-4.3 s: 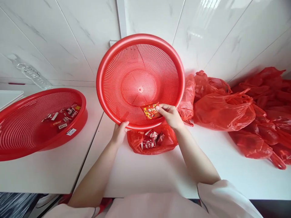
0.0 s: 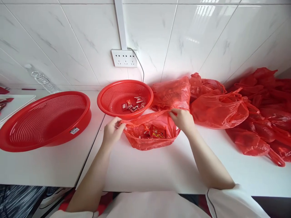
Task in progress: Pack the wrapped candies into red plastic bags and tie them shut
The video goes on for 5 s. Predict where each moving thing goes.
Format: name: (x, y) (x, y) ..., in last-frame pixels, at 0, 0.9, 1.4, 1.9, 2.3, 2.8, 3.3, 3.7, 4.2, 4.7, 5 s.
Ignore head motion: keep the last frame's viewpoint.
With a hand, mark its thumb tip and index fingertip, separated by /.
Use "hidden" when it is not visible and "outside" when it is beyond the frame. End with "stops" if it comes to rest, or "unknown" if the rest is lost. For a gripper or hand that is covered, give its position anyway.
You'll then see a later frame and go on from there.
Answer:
red plastic bag: (151, 131) (150, 120) (137, 133) (139, 135) (146, 128) (150, 125) (151, 113) (159, 115) (155, 128) (211, 132) outside
left hand: (124, 124)/(125, 125) (125, 111)/(111, 76) (143, 107)/(144, 116) (141, 126)/(146, 126) (138, 111)/(141, 112) (143, 113)/(148, 114) (132, 105)/(128, 112) (128, 108)/(125, 113) (130, 121)/(130, 117) (129, 118)/(127, 116) (128, 118)/(125, 115)
right hand: (170, 112)/(170, 114) (194, 91)/(200, 80) (152, 114)/(149, 110) (154, 118)/(150, 116) (150, 113)/(144, 108) (152, 108)/(151, 111) (176, 96)/(175, 102) (199, 97)/(196, 103) (160, 127)/(160, 113) (219, 130)/(202, 118) (289, 108)/outside

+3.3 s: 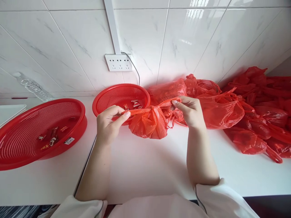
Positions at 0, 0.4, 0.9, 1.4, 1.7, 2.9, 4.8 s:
red plastic bag: (149, 122) (158, 124) (154, 134) (209, 139) (289, 107) (273, 113) (273, 113)
left hand: (129, 113)/(125, 120) (125, 115)/(122, 122) (128, 129)/(127, 123) (127, 125)/(125, 123) (125, 125)/(123, 121) (127, 127)/(124, 124) (149, 124)/(148, 121)
right hand: (174, 101)/(173, 107) (197, 101)/(194, 107) (160, 133)/(158, 118) (218, 132)/(201, 121) (284, 106)/outside unknown

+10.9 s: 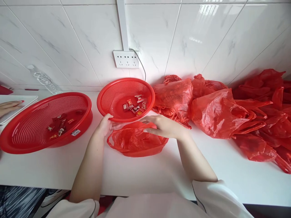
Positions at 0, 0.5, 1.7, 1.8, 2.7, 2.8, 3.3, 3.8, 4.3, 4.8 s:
red plastic colander: (126, 100) (123, 83) (135, 90) (134, 89) (137, 89) (141, 89) (140, 90) (132, 84) (142, 86) (140, 87)
red LOVE candy packet: (137, 109) (137, 109) (154, 107) (154, 107) (149, 140) stops
small red candy with white label: hidden hidden (140, 110) (140, 110) (140, 110) (145, 112) (142, 116) (147, 123) (149, 160) (149, 160)
dark red candy with white label: hidden (134, 113) (134, 113) (134, 113) (134, 113) (134, 113) (134, 113) (134, 113) (138, 116) (143, 115)
left hand: (115, 117)/(121, 117) (118, 120)/(121, 116) (126, 122)/(130, 119) (125, 122)/(129, 118) (126, 122)/(131, 118) (128, 124)/(132, 118) (127, 124)/(131, 120) (124, 121)/(127, 116) (128, 124)/(132, 118) (127, 123)/(130, 118)
right hand: (146, 131)/(139, 123) (153, 119)/(148, 113) (153, 107)/(152, 103) (152, 110)/(150, 104) (149, 116)/(148, 111) (146, 119)/(146, 111) (143, 123)/(139, 119) (148, 122)/(145, 121) (143, 121)/(139, 115) (145, 113)/(142, 113)

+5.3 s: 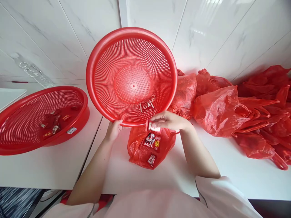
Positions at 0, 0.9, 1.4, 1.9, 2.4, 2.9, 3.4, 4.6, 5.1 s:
red plastic colander: (132, 78) (144, 80) (133, 78) (133, 79) (140, 81) (136, 79) (129, 79) (129, 81) (125, 82)
dark red candy with white label: (154, 126) (148, 150) stops
red candy with white edges: (145, 107) (152, 105) (158, 105) (163, 135) (158, 152) stops
red and white patterned candy: (152, 99) (152, 99) (152, 99) (152, 99) (152, 99) (156, 111) (160, 119) (158, 141) (158, 141)
small orange-red candy: hidden (142, 109) (142, 109) (142, 109) (142, 109) (142, 109) (142, 109) (149, 116) (158, 121)
right hand: (153, 127)/(149, 127) (152, 109)/(150, 102) (158, 104)/(152, 104) (163, 142)/(160, 141) (156, 113)/(152, 106) (164, 113)/(153, 104) (166, 120)/(158, 119) (153, 116)/(146, 114) (158, 119)/(153, 121)

